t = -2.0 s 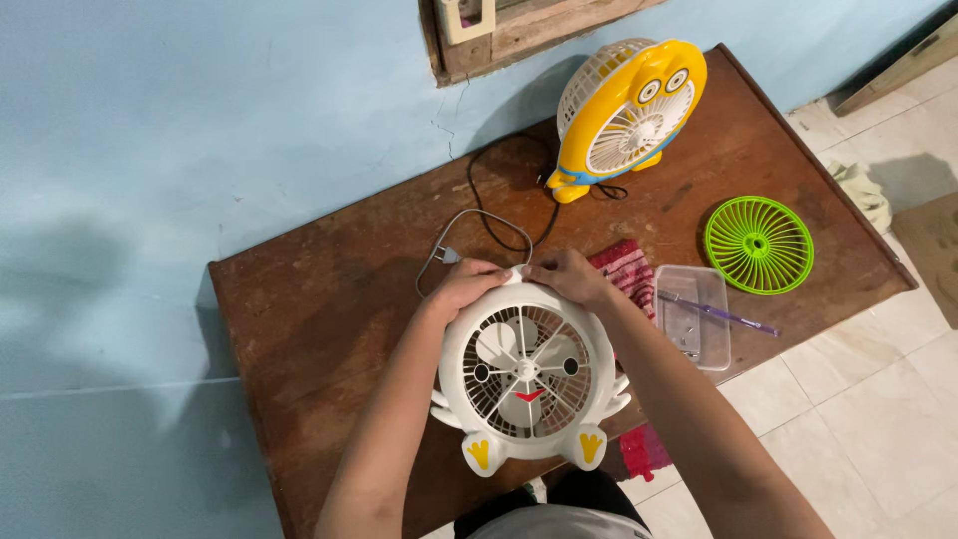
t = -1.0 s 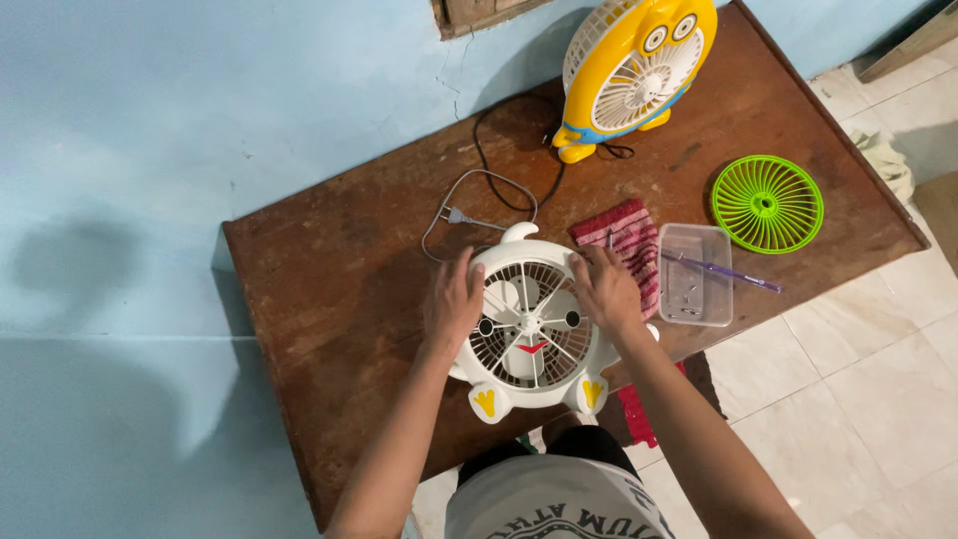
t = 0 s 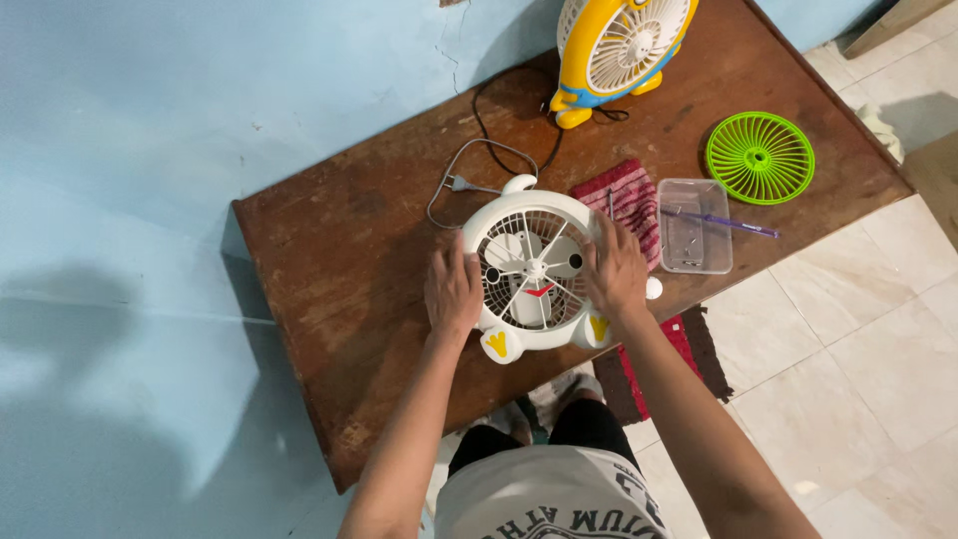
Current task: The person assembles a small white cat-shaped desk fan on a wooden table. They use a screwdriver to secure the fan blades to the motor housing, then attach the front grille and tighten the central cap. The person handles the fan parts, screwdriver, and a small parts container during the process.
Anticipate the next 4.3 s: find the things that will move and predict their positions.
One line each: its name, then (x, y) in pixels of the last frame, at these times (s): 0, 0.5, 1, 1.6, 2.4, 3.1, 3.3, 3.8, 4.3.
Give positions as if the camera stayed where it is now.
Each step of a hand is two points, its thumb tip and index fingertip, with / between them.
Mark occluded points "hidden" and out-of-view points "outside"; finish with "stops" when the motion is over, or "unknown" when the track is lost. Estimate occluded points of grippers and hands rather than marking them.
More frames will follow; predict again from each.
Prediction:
white animal-shaped desk fan: (534, 271) (529, 275) (535, 269) (530, 264) (525, 260) (522, 217) (524, 238) (538, 279) (534, 285)
left hand: (474, 256)/(456, 229) (500, 308)/(474, 274) (471, 306)/(458, 297) (460, 265)/(458, 264) (464, 235)/(465, 237) (454, 265)/(443, 232) (451, 288)/(447, 254) (486, 326)/(453, 314) (487, 335)/(460, 324)
right hand: (587, 241)/(602, 212) (569, 288)/(597, 249) (609, 281)/(608, 273) (604, 244)/(598, 253) (584, 218)/(581, 226) (593, 251)/(601, 210) (596, 270)/(603, 238) (614, 301)/(610, 283) (602, 320)/(605, 293)

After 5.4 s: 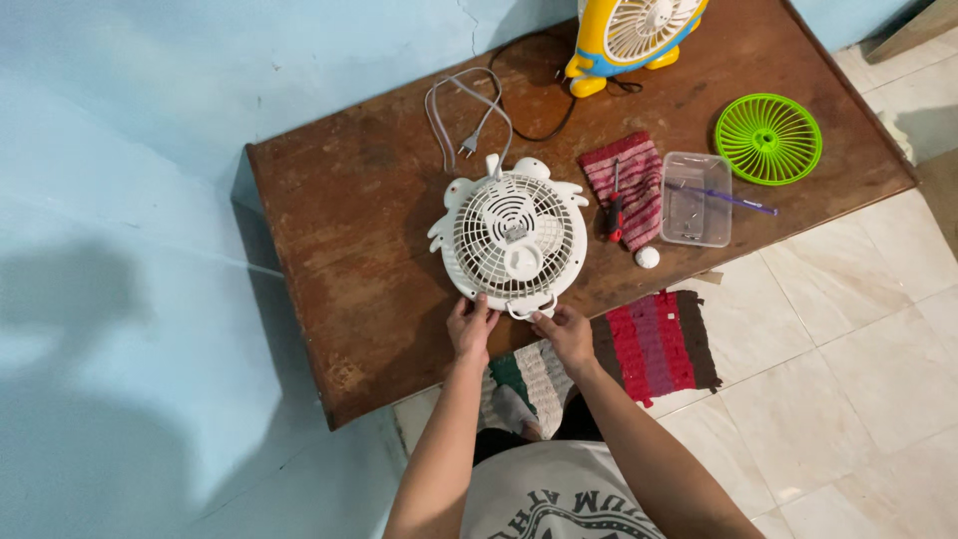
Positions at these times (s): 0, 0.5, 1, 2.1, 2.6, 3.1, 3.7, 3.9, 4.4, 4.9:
red and black screwdriver: (615, 201) (615, 201) (615, 201) (602, 206) (679, 207) (723, 210) (731, 209) (730, 212) (710, 233) (639, 269)
small metal screw: hidden hidden hidden hidden (795, 147) (862, 137) (853, 137) (840, 143) (791, 174) (714, 225)
left hand: (482, 294)/(477, 287) (479, 309)/(464, 300) (573, 297)/(573, 287) (651, 212)/(631, 177) (737, 190)/(751, 159) (837, 185)/(847, 158) (840, 190)/(856, 157) (837, 195)/(854, 162) (813, 226)/(827, 194) (706, 284)/(718, 250)
right hand: (537, 312)/(539, 307) (547, 318)/(545, 313) (628, 289)/(621, 280) (707, 228)/(688, 214) (807, 142)/(807, 140) (881, 127)/(878, 120) (867, 130)/(867, 126) (854, 137)/(853, 131) (802, 167)/(794, 160) (722, 218)/(719, 213)

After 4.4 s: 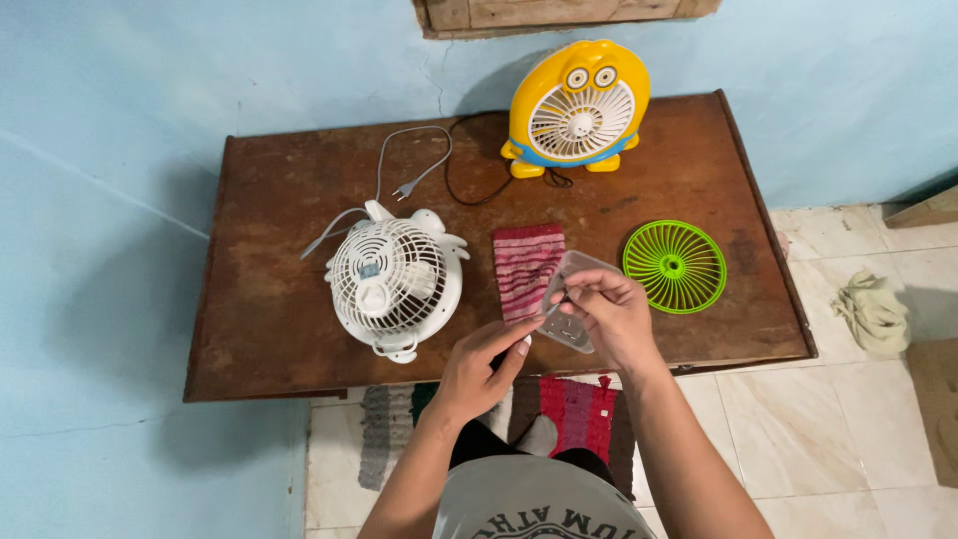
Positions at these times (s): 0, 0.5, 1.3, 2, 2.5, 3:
red and black screwdriver: (524, 331) (450, 343) (343, 369) (465, 340) (479, 364) (462, 359)
small metal screw: (566, 295) (465, 316) (355, 336) hidden hidden hidden
left hand: (526, 343)/(538, 317) (419, 363)/(432, 335) (276, 380)/(285, 352) (363, 342)/(371, 339) (363, 348)/(374, 341) (354, 343)/(372, 334)
right hand: (576, 292)/(571, 283) (474, 311)/(472, 306) (335, 361)/(348, 329) (438, 370)/(438, 349) (465, 377)/(463, 368) (425, 365)/(436, 355)

